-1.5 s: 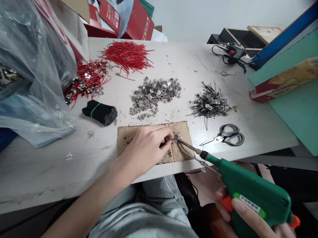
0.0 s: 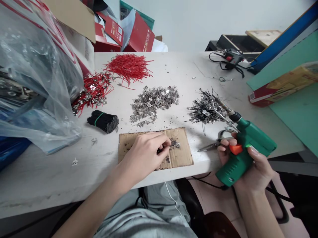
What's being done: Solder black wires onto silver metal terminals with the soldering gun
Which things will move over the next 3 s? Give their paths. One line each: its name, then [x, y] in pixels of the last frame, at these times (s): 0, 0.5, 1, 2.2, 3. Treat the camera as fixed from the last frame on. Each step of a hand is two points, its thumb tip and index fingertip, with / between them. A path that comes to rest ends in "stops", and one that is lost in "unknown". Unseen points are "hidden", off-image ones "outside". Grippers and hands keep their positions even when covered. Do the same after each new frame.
silver terminal with black wire: [174, 143] [174, 143] [174, 143] [208, 104] hidden
left hand: [166, 146]/[169, 150] [167, 146]/[169, 149] [165, 147]/[169, 149] [201, 105]/[204, 107] [160, 164]/[160, 133]
right hand: [250, 147]/[235, 134] [250, 147]/[237, 135] [250, 147]/[236, 135] [255, 146]/[243, 135] [253, 148]/[239, 136]

